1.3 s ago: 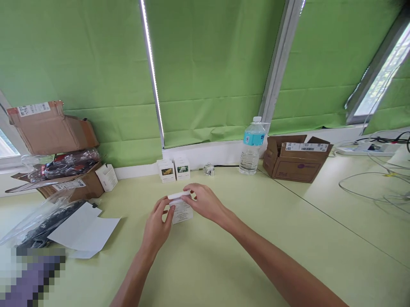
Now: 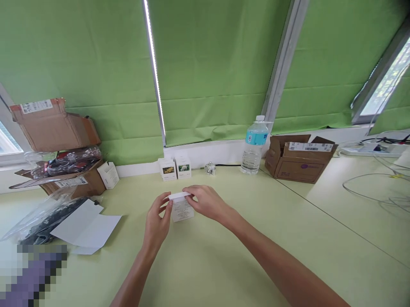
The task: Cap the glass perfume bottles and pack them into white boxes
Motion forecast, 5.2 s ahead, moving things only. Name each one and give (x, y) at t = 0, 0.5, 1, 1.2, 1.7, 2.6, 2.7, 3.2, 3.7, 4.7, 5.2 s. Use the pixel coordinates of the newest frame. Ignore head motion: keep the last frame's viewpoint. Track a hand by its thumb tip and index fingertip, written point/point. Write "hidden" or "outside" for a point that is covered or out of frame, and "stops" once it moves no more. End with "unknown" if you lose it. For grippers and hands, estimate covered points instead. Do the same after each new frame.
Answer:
white perfume box with red picture: (182, 207) (182, 207) (182, 207) (183, 207) (182, 207) (181, 206) (182, 206) (179, 207) (173, 189) (169, 173) (169, 173)
left hand: (172, 203)/(172, 194) (173, 203)/(172, 193) (174, 205)/(176, 197) (172, 203)/(174, 196) (173, 205)/(175, 197) (174, 205)/(178, 205) (176, 207)/(174, 199) (179, 212)/(175, 206) (166, 202)/(167, 204) (148, 197)/(159, 202) unknown
right hand: (189, 196)/(186, 199) (190, 195)/(186, 196) (187, 200)/(183, 201) (187, 197)/(185, 202) (190, 199)/(185, 200) (182, 226)/(181, 207) (181, 225)/(181, 208) (187, 214)/(184, 205) (178, 195)/(180, 188) (139, 192)/(143, 195) (101, 185)/(103, 178)

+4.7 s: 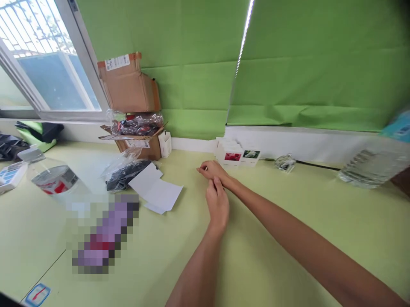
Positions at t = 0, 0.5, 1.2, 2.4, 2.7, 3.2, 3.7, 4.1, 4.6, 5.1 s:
white perfume box with printed text: (165, 144) (163, 143) (198, 154) (276, 184) (274, 189) (254, 177) (257, 177) stops
right hand: (199, 169)/(202, 173) (163, 152)/(164, 146) (201, 153)/(199, 157) (274, 193)/(270, 199) (272, 205)/(280, 218) (266, 192)/(259, 191) (273, 193)/(263, 190) (274, 226)/(286, 244) (266, 226)/(269, 239) (265, 227)/(268, 238)

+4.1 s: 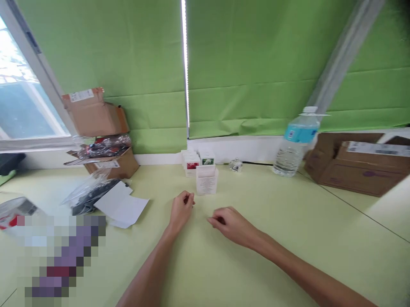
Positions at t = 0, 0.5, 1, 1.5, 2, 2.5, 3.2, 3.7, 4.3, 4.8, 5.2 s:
white perfume box with printed text: (206, 181) (206, 181) (206, 181) (206, 181) (206, 181) (206, 181) (206, 181) (206, 181) (206, 181) (213, 195) (214, 194)
white cardboard insert: (122, 206) (122, 206) (123, 206) (141, 199) (188, 203) (201, 215) (205, 217) (207, 221) (225, 198) (224, 173) (217, 169)
left hand: (194, 195)/(195, 203) (157, 183)/(157, 183) (106, 199)/(86, 200) (122, 195)/(121, 199) (173, 200)/(173, 200) (196, 213)/(191, 204) (201, 222)/(200, 213) (203, 226)/(206, 221) (205, 187)/(202, 174) (212, 188)/(210, 178) (213, 188)/(208, 178)
right hand: (210, 218)/(219, 230) (209, 220)/(214, 230) (209, 221)/(215, 230) (208, 220)/(214, 230) (213, 210)/(202, 207) (216, 214)/(207, 216) (218, 219)/(212, 217) (218, 229)/(216, 222) (236, 198)/(230, 196) (238, 173)/(232, 173) (228, 169)/(224, 168)

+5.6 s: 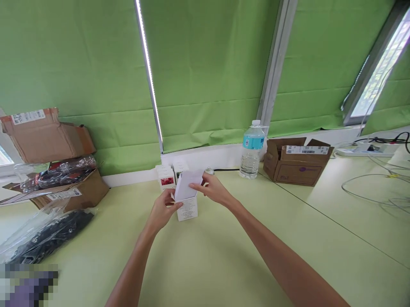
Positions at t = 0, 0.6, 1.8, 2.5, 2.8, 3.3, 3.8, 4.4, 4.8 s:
white perfume box with printed text: (187, 208) (187, 207) (186, 206) (184, 201) (181, 199) (178, 196) stops
glass perfume bottle: (209, 172) (209, 172) (209, 172) (209, 172) (209, 172) (209, 172) (208, 174) (214, 191) (212, 204)
small clear perfume cap: hidden hidden hidden hidden hidden hidden hidden (218, 196) (217, 210)
left hand: (183, 203)/(178, 195) (184, 203)/(181, 192) (184, 205)/(175, 185) (184, 214)/(182, 202) (178, 212)/(176, 200) (177, 209)/(175, 201) stops
right hand: (192, 185)/(191, 179) (195, 178)/(190, 176) (189, 196)/(187, 198) (204, 177)/(199, 179) (221, 177)/(219, 180) (213, 171)/(213, 169) (208, 174)/(210, 173) (215, 190)/(216, 187) (213, 205)/(212, 202)

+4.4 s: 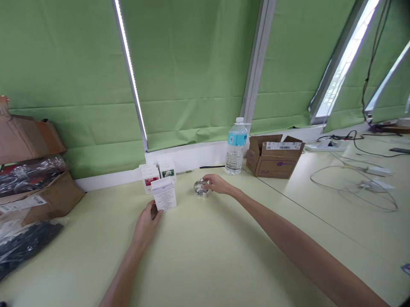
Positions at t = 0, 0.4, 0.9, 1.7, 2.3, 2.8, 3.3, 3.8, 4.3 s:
glass perfume bottle: (201, 188) (199, 202) (195, 206) (179, 218) (179, 222) (177, 222) (174, 222) stops
small clear perfume cap: (205, 194) (204, 208) (204, 212) (203, 213) (181, 206) (179, 211) hidden hidden hidden
left hand: (163, 210)/(160, 202) (160, 208)/(157, 200) (182, 217)/(180, 207) (178, 224)/(178, 217) (178, 227)/(178, 221) (177, 227)/(177, 219) (177, 227)/(177, 221) stops
right hand: (202, 188)/(202, 185) (200, 203)/(199, 200) (199, 204)/(195, 198) (201, 219)/(199, 217) (180, 207)/(177, 207) (178, 210)/(174, 212) (178, 211)/(180, 215) (178, 212)/(180, 218) (180, 216)/(180, 219)

